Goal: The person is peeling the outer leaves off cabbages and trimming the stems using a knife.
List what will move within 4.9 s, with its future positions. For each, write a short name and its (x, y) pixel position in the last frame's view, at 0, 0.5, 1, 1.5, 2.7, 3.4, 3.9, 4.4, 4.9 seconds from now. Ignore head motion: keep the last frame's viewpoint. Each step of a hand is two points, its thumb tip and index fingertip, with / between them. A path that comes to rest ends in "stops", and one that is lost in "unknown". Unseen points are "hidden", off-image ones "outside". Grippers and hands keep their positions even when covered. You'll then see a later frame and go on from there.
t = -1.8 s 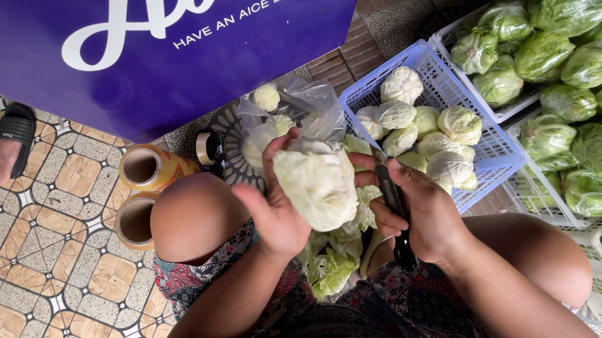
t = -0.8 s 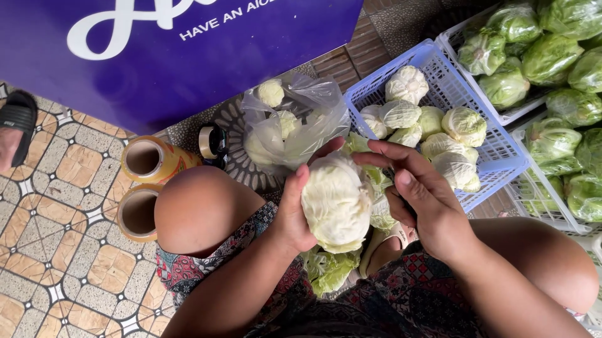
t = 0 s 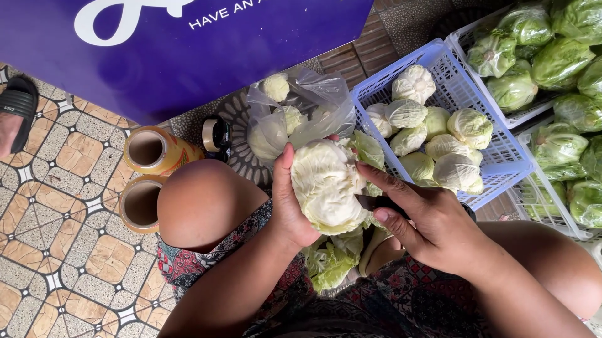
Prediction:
pale green cabbage head: (327, 186) (328, 186) (327, 184) (327, 184) (336, 195) (337, 196) (336, 193) (332, 191) (335, 208)
black utility knife: (395, 205) (404, 202) (390, 201) (398, 203) (420, 195) (384, 199) (383, 187) (387, 194) (414, 157)
left hand: (288, 146)/(335, 140) (290, 146)/(338, 143) (287, 144)/(344, 146) (287, 148)/(331, 144) (308, 144)/(356, 163) (313, 144)/(359, 169) (306, 141)/(358, 166) (298, 151)/(342, 154) (289, 170)/(341, 161)
right hand: (378, 215)/(361, 170) (378, 212)/(364, 171) (378, 208)/(357, 171) (379, 208)/(360, 168) (382, 208)/(364, 172) (392, 209)/(364, 185) (386, 192)/(359, 172) (375, 203)/(360, 171) (415, 164)/(396, 145)

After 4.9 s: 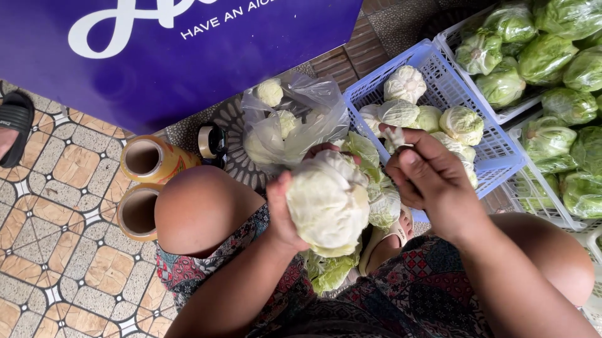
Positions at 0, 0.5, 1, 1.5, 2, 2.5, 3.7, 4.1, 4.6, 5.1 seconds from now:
pale green cabbage head: (327, 204) (323, 188) (336, 182) (365, 165) (348, 159) (359, 185) (311, 150) (299, 149) (332, 155) (341, 172)
black utility knife: (403, 152) (406, 168) (405, 214) (403, 240) (416, 189) (424, 184) (459, 184) (432, 167) (419, 196) (449, 181)
large outer cabbage leaf: hidden hidden hidden hidden hidden hidden (367, 191) (363, 186) (405, 146) (401, 176)
left hand: (281, 168)/(332, 158) (271, 153)/(344, 141) (307, 187)/(304, 120) (344, 182)/(335, 130) (333, 155)/(321, 156) (318, 151)/(336, 162) (264, 140)/(305, 127) (254, 141)/(301, 121) (279, 144)/(312, 127) (305, 155)/(338, 142)
right hand: (404, 159)/(386, 141) (404, 181)/(380, 151) (372, 189)/(362, 158) (403, 155)/(357, 188) (402, 149)/(386, 139) (397, 156)/(385, 144) (426, 182)/(410, 189) (404, 166)/(400, 173) (404, 144)/(425, 122) (400, 180)/(408, 154)

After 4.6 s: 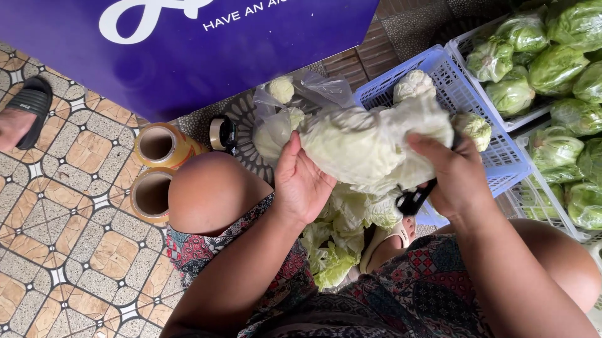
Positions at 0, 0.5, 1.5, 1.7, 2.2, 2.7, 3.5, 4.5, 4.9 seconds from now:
pale green cabbage head: (343, 146) (351, 162) (363, 191) (364, 196) (355, 178) (355, 186) (355, 195) stops
black utility knife: (425, 188) (455, 172) (452, 160) (444, 171) (431, 167) (418, 181) (436, 187) (430, 190) (430, 151)
large outer cabbage leaf: (414, 139) (409, 166) hidden hidden hidden hidden hidden hidden hidden
left hand: (293, 132)/(325, 118) (318, 143)/(349, 134) (341, 174)/(360, 155) (346, 169)/(368, 164) (322, 142)/(363, 158) (330, 143)/(364, 158) (335, 148)/(360, 168) (340, 155)/(367, 169) (332, 161)/(359, 166)
right hand: (413, 137)/(434, 117) (408, 170)/(417, 145) (425, 176)/(425, 131) (424, 183)/(427, 139) (426, 179)/(416, 136) (401, 189)/(383, 155) (395, 196)/(378, 167) (396, 196)/(384, 176) (424, 166)/(407, 149)

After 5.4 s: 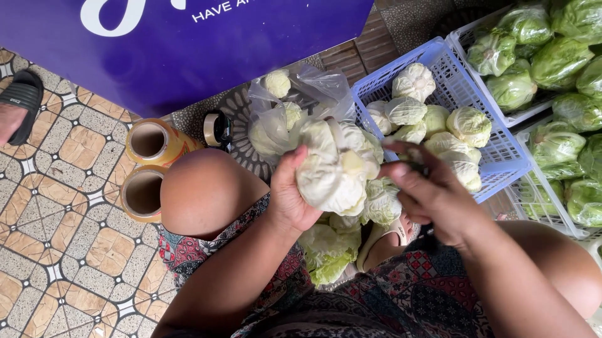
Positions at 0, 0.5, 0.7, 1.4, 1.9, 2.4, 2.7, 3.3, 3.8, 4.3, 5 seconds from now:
pale green cabbage head: (335, 167) (358, 164) (362, 168) (336, 155) (338, 154) (341, 158) (335, 156) (331, 158) (320, 149) (344, 161) (323, 148)
black utility knife: (417, 169) (435, 162) (433, 174) (398, 187) (412, 189) (427, 195) (423, 193) (412, 188) (429, 182) (426, 167) (403, 167)
left hand: (300, 149)/(330, 127) (319, 155)/(369, 160) (344, 187)/(372, 158) (323, 168)/(329, 127) (328, 174)/(327, 119) (333, 179)/(334, 122) (327, 181)/(321, 120) (324, 176)/(322, 125) (296, 163)/(312, 119) (344, 175)/(331, 120) (280, 128)/(335, 137)
right hand: (398, 170)/(385, 143) (395, 173)/(393, 131) (395, 178)/(390, 137) (393, 194)/(381, 159) (382, 194)/(371, 156) (380, 193)/(373, 161) (375, 187)/(369, 155) (373, 178)/(365, 151) (388, 184)/(397, 161) (389, 152)/(387, 147) (410, 135)/(388, 128)

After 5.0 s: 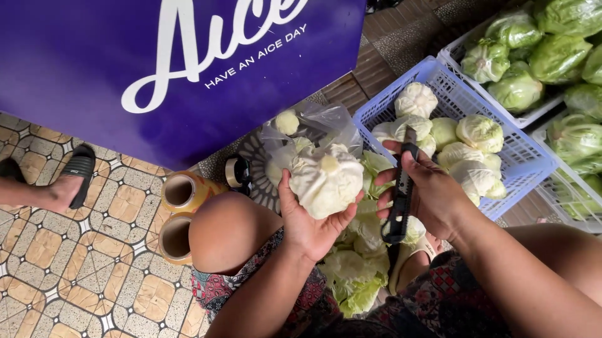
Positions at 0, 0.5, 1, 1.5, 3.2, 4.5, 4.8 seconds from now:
pale green cabbage head: (325, 180) (332, 187) (330, 188) (325, 190) hidden (330, 198) (332, 198)
black utility knife: (402, 188) (405, 188) (395, 172) (383, 168) (373, 180) (367, 206) (371, 205)
left hand: (284, 168)/(336, 168) (302, 180)/(335, 165) (299, 179)/(331, 165) (290, 173)/(324, 168) unknown
right hand: (402, 158)/(383, 154) (392, 176)/(376, 172) (392, 183)/(377, 161) (390, 186)/(376, 172) (382, 189)/(360, 166) (371, 218)/(357, 183) (373, 216)/(359, 182)

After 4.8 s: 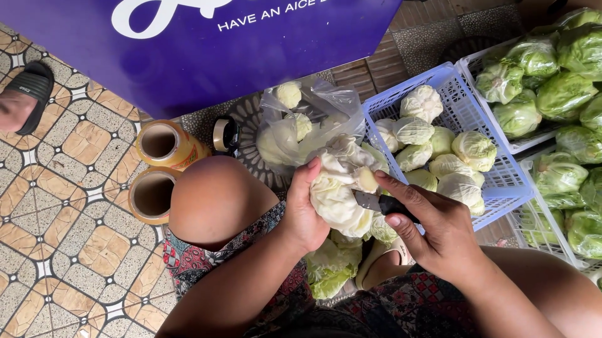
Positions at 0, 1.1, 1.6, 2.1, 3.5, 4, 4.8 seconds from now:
black utility knife: (390, 206) (390, 210) (397, 209) (393, 203) (393, 202) (394, 212) (429, 200)
left hand: (315, 163)/(340, 158) (318, 173)/(340, 165) (331, 189)/(350, 157) (330, 202)/(333, 143) (315, 194)/(333, 144) (308, 185)/(346, 156) (332, 161)/(337, 148)
right hand: (391, 218)/(382, 179) (389, 222)/(381, 182) (394, 222)/(384, 182) (394, 218)/(385, 178) (393, 215)/(389, 177) (399, 229)/(381, 191) (382, 205)/(411, 147)

